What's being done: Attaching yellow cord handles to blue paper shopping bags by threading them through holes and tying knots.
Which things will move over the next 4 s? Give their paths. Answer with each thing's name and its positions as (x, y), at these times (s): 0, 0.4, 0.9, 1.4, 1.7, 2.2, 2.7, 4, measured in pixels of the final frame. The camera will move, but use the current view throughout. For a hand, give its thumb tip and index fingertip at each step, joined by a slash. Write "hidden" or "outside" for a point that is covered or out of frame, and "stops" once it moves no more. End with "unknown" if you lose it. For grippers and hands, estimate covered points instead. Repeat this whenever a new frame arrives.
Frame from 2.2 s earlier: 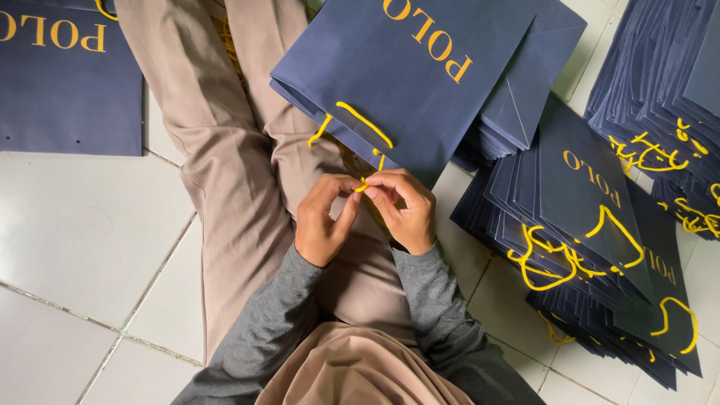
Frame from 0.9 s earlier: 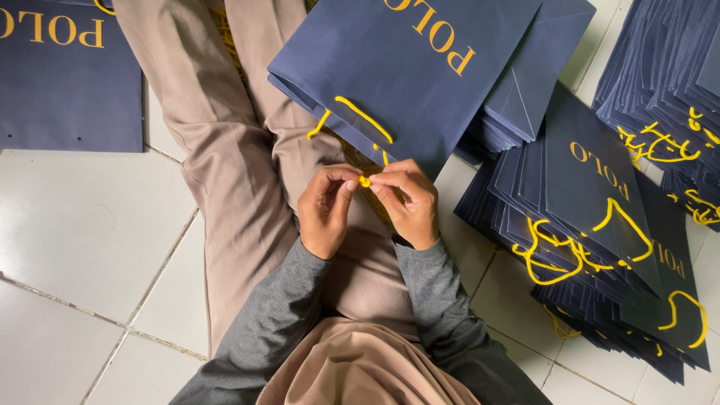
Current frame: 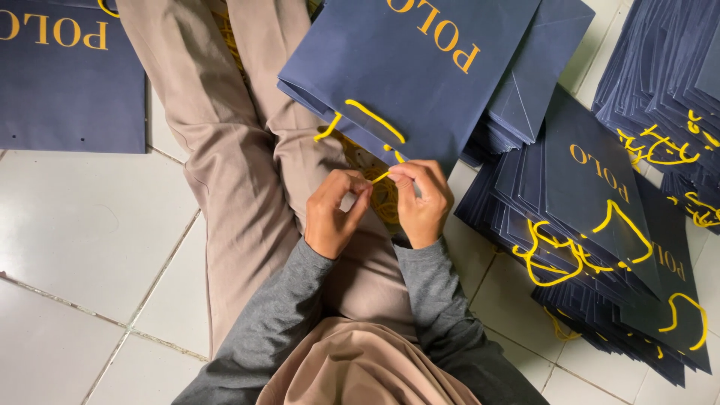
navy POLO paper bag: (414, 58) (413, 60) (412, 61) (412, 61) (412, 61) (410, 63) (395, 68) (403, 64)
yellow cord handle: (376, 118) (374, 122) (371, 123) (373, 125) (371, 123) (376, 128) (363, 136) (366, 137)
left hand: (372, 187)/(369, 189) (379, 190)/(366, 172) (375, 188)/(369, 189) (323, 153)/(316, 129) (335, 151)/(338, 147) (338, 157)/(337, 151) (314, 151)/(318, 144) (318, 150)/(316, 146)
right hand: (390, 167)/(389, 170) (380, 175)/(375, 170) (389, 172)/(380, 177) (398, 180)/(384, 184) (381, 184)/(370, 175) (338, 188)/(338, 187) (322, 143)/(322, 134) (328, 144)/(327, 143)

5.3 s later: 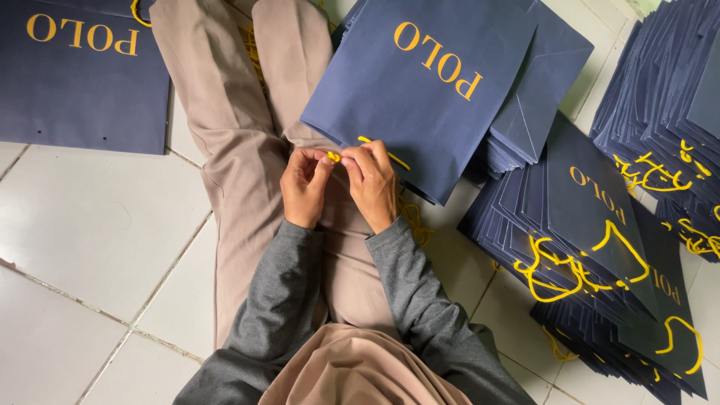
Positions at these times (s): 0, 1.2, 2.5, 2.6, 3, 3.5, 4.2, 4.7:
left hand: (327, 158)/(326, 159) (329, 159)/(329, 152) (339, 169)/(345, 171) (354, 185)/(346, 174) (350, 182)/(347, 177) (343, 181)/(343, 176) (349, 186)/(343, 187) (351, 171)/(343, 142)
right hand: (343, 156)/(342, 153) (348, 158)/(345, 155) (355, 162)/(351, 165) (354, 162)/(350, 165) (352, 163)/(351, 168) (352, 157)/(345, 162) (353, 159)/(347, 169) (386, 145)/(386, 133)

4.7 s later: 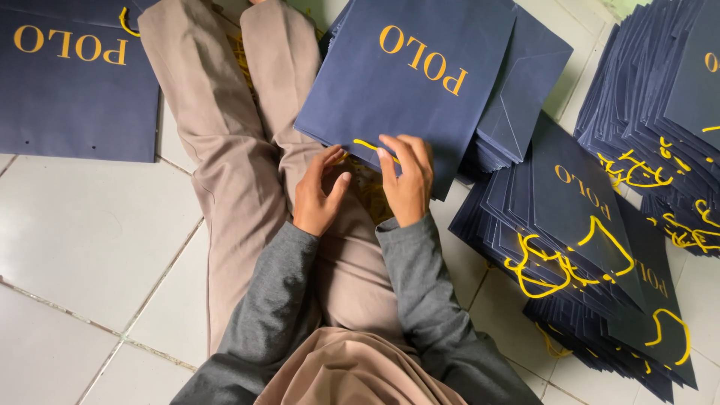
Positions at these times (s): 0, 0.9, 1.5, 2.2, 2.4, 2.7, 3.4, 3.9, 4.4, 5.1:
navy POLO paper bag: (406, 84) (403, 86) (405, 85) (402, 83) (401, 83) (412, 84) (529, 145) (595, 222) (590, 210) (595, 216)
yellow cord handle: (377, 150) (388, 131) (430, 143) (620, 236) stops
left hand: (346, 174)/(337, 145) (371, 194)/(370, 162) (384, 203)/(390, 174) (338, 177)/(338, 174) (343, 177)/(346, 175) (340, 169)/(351, 165) (419, 187)/(417, 148) (542, 248)/(528, 212) (540, 247)/(539, 217) (427, 127)/(427, 110)
right hand: (379, 148)/(379, 136) (396, 175)/(401, 166) (443, 155)/(438, 151) (424, 161)/(441, 140) (436, 183)/(464, 168) (440, 193)/(461, 174) (594, 263)/(624, 236) (676, 335)/(681, 320) (643, 314)/(673, 320) (474, 185)/(476, 172)

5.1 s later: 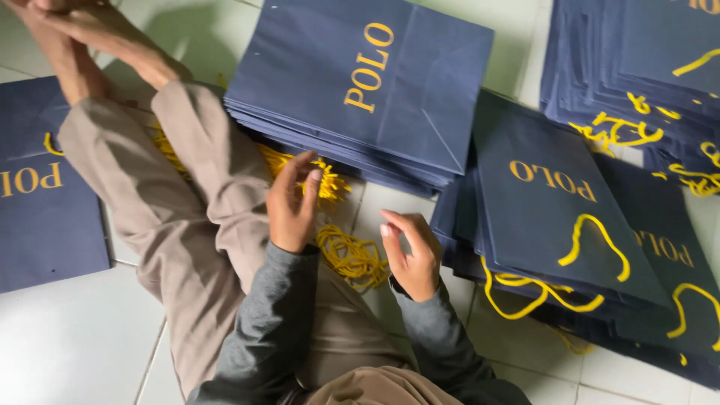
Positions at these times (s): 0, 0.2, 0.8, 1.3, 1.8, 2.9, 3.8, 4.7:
navy POLO paper bag: (360, 70) (360, 70) (347, 56) (316, 135) (348, 134) stops
yellow cord handle: hidden hidden hidden hidden hidden (336, 245) (317, 268) (327, 271)
left hand: (319, 172)/(315, 152) (252, 128)/(242, 110) (229, 92)/(221, 83) (226, 158)/(228, 155) (279, 199)/(293, 199) (335, 251)/(335, 237) (197, 268)/(202, 258) (314, 258)/(314, 250)
right hand: (384, 223)/(380, 209) (350, 170)/(343, 160) (325, 129)/(325, 110) (385, 182)/(369, 182) (430, 203)/(425, 192) (349, 244)/(351, 236) (455, 277)/(453, 273) (335, 257)/(336, 246)

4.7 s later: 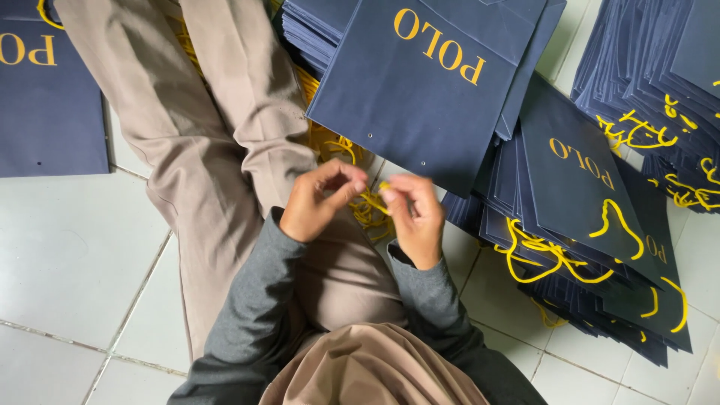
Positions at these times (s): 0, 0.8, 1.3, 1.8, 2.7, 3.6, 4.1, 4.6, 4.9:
navy POLO paper bag: (425, 68) (428, 71) (423, 80) (418, 82) (416, 83) (419, 84) (418, 82) (428, 72) (423, 62)
yellow cord handle: (376, 201) (381, 184) (382, 185) (380, 190) (377, 186) (380, 184) (367, 140) (396, 161) (407, 166)
left hand: (364, 187)/(364, 179) (374, 177)/(374, 157) (362, 166)/(364, 149) (359, 169)/(364, 158) (362, 172)/(366, 159) (356, 160)/(361, 154) (335, 235)/(334, 231) (383, 169)/(387, 175) (376, 157)/(379, 164)
right hand: (387, 189)/(390, 179) (382, 158)/(388, 142) (385, 175)/(377, 164) (385, 154)/(374, 150) (375, 156)/(369, 153) (365, 157)/(368, 143) (379, 166)/(386, 132) (417, 190)/(416, 162) (450, 210)/(447, 199)

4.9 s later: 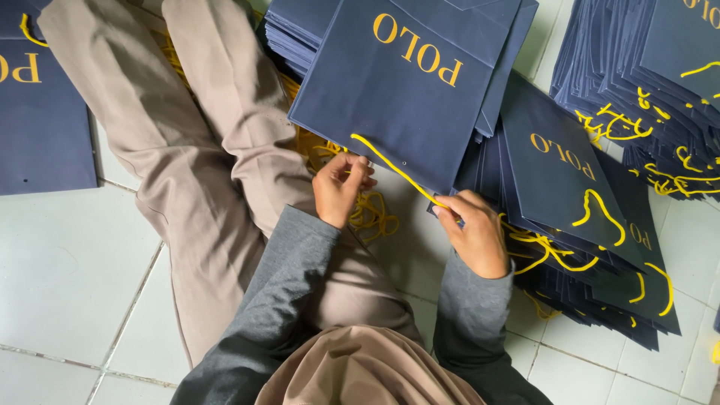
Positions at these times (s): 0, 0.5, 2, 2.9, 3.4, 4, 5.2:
navy POLO paper bag: (405, 68) (406, 72) (383, 72) (392, 76) (389, 73) stops
yellow cord handle: (394, 168) (418, 128) (358, 127) (361, 118) (362, 120) (360, 121) (361, 112)
left hand: (363, 160)/(367, 167) (366, 158)/(368, 160) (360, 175)/(347, 149) (368, 171)/(362, 144) (373, 166)/(364, 145) (369, 168)/(355, 143) (371, 165)/(366, 164)
right hand: (437, 209)/(434, 198) (437, 164)/(441, 154) (374, 168)/(373, 162) (379, 169)/(384, 168) (368, 188)/(376, 143) (384, 172)/(390, 159) (381, 166)/(377, 158)

